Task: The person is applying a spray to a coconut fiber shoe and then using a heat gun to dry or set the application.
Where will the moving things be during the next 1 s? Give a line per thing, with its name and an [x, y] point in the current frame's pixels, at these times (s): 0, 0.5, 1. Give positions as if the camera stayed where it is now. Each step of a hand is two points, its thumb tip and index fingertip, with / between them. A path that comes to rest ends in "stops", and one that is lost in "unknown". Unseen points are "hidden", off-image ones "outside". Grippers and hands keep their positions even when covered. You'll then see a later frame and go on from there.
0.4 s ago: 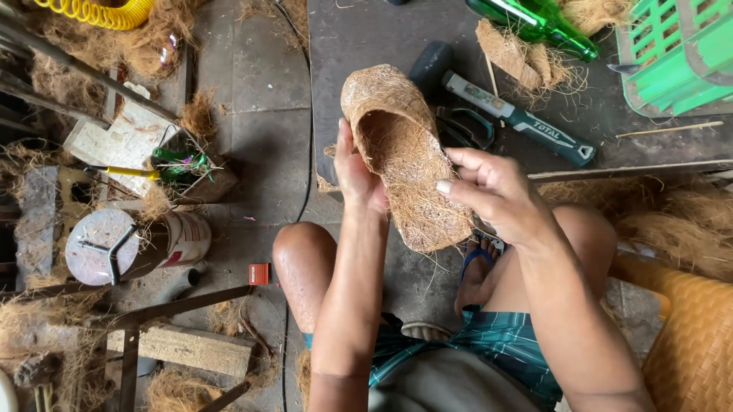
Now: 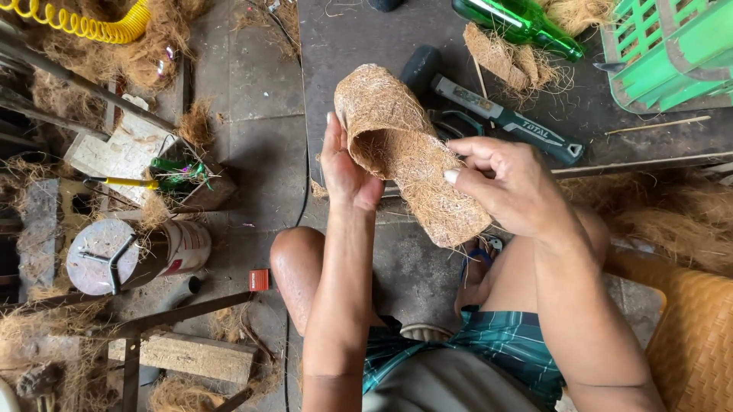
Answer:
brown coconut fiber shoe: [405, 152] [414, 131] [399, 129]
left hand: [333, 110]/[357, 102] [334, 97]/[369, 80] [312, 97]/[346, 72]
right hand: [453, 176]/[446, 143] [457, 133]/[437, 105] [462, 152]/[445, 121]

